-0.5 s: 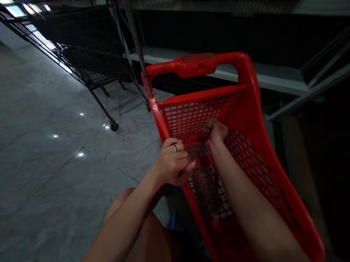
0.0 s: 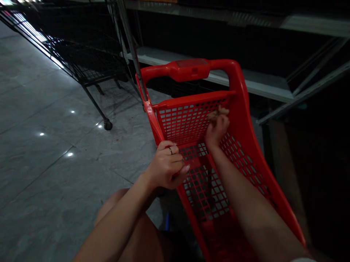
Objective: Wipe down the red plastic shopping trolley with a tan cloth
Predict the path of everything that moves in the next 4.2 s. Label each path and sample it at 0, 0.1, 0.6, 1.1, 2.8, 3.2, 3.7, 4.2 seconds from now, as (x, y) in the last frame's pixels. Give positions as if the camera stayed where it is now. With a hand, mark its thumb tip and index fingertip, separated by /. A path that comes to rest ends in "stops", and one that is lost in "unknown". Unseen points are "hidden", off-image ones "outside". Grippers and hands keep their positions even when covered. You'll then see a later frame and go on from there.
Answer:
red plastic shopping trolley: (211, 156) (210, 157) (210, 153) (214, 152) (209, 142) (208, 140) (206, 141) (198, 138)
tan cloth: (217, 114) (205, 129) (220, 102) (197, 129) hidden (201, 136) (199, 131) (175, 121)
left hand: (187, 165)/(177, 174) (187, 165)/(177, 174) (185, 165)/(175, 175) (186, 167)/(175, 176) (185, 165)/(176, 174) (183, 165)/(174, 173) (183, 164)/(175, 171) (176, 151)/(169, 158)
right hand: (212, 125)/(210, 121) (204, 136)/(202, 135) (214, 111)/(214, 104) (198, 133)/(196, 129) unknown

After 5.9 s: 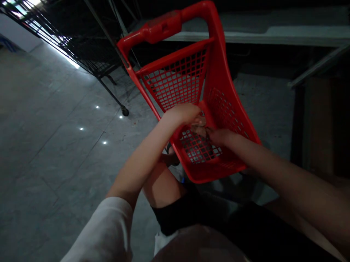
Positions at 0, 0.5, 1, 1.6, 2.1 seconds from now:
red plastic shopping trolley: (189, 98) (189, 98) (208, 134) (215, 133) (213, 132)
tan cloth: (200, 127) (208, 146) (213, 152) (206, 139) (227, 143)
left hand: (195, 122)/(194, 120) (199, 152)/(207, 143) (212, 148)/(211, 140) (204, 146)/(208, 138) (224, 151)/(230, 146)

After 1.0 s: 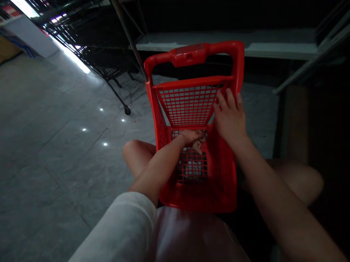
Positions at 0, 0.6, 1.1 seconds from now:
tan cloth: (199, 143) (195, 131) (211, 136)
left hand: (198, 139)/(199, 133) (192, 138)/(196, 131) (208, 142)/(215, 138)
right hand: (216, 110)/(211, 99) (234, 111)/(238, 92) (232, 111)/(231, 94)

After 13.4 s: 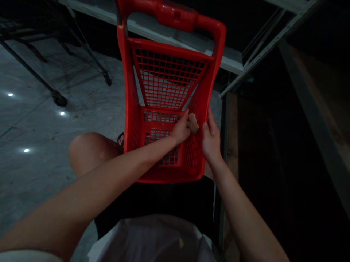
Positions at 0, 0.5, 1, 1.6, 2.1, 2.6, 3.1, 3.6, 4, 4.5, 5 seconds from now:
red plastic shopping trolley: (168, 95) (165, 96) (167, 99) (171, 98) (172, 95) (169, 101) (168, 105) (172, 116) (171, 125) (172, 121) (173, 121)
tan cloth: (192, 123) (188, 96) (191, 122) (197, 119) (189, 156) (182, 131) (179, 163) (166, 170) (156, 175) (156, 177) (171, 186)
left hand: (187, 131)/(192, 114) (186, 101)/(191, 95) (192, 123)/(193, 126) (193, 117)/(197, 110) (186, 158)/(185, 159) (180, 133)/(182, 129) (172, 165)/(172, 171) unknown
right hand: (203, 121)/(206, 106) (203, 125)/(207, 110) (200, 125)/(206, 109) (203, 124)/(206, 108) (204, 123)/(206, 107) (202, 127)/(204, 111) (200, 128)/(204, 110) (201, 143)/(210, 119) (203, 147)/(210, 121) (202, 144)/(211, 120) (201, 144)/(210, 119)

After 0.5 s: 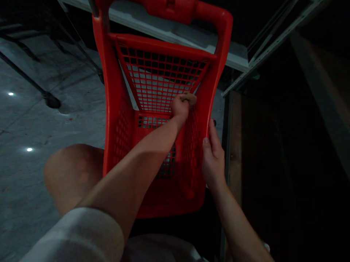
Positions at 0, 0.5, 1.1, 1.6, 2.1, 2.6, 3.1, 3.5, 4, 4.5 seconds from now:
red plastic shopping trolley: (160, 102) (163, 105) (168, 103) (169, 100) (165, 108) (164, 112) (169, 125) (167, 136) (169, 131) (169, 130)
tan cloth: (189, 99) (191, 129) (198, 126) (189, 167) (181, 137) (178, 174) (163, 181) (152, 186) (152, 191) (166, 206)
left hand: (186, 104)/(192, 97) (192, 130)/(193, 133) (193, 124)/(198, 116) (185, 170)/(184, 171) (179, 140)/(181, 135) (170, 177)/(170, 184) unknown
right hand: (204, 137)/(209, 119) (201, 136)/(208, 116) (204, 134)/(208, 115) (205, 133)/(208, 113) (203, 139)/(205, 119) (201, 139)/(206, 118) (202, 156)/(212, 128) (204, 161)/(213, 131) (203, 158)/(214, 129) (202, 157)/(212, 128)

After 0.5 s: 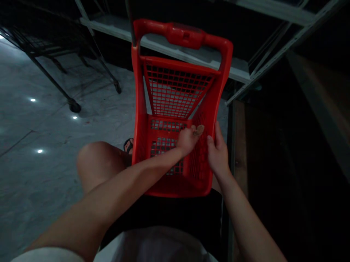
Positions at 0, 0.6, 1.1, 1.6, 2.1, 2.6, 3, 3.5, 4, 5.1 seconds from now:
red plastic shopping trolley: (176, 109) (180, 108) (181, 105) (178, 111) (177, 115) (181, 126) (179, 135) (180, 131) (181, 131) (181, 122)
tan cloth: (199, 131) (205, 129) (197, 166) (189, 139) (186, 172) (172, 179) (162, 183) (163, 186) (178, 197) (182, 192)
left hand: (200, 132)/(200, 135) (201, 127)/(205, 120) (193, 168)/(192, 169) (187, 141)/(189, 137) (179, 175)/(179, 181) unknown
right hand: (209, 135)/(215, 119) (211, 134)/(214, 119) (212, 133)/(214, 117) (210, 138)/(212, 122) (208, 138)/(213, 120) (210, 154)/(218, 129) (212, 158)/(219, 132) (210, 155)/(220, 131) (209, 155)/(218, 130) (209, 150)/(219, 130)

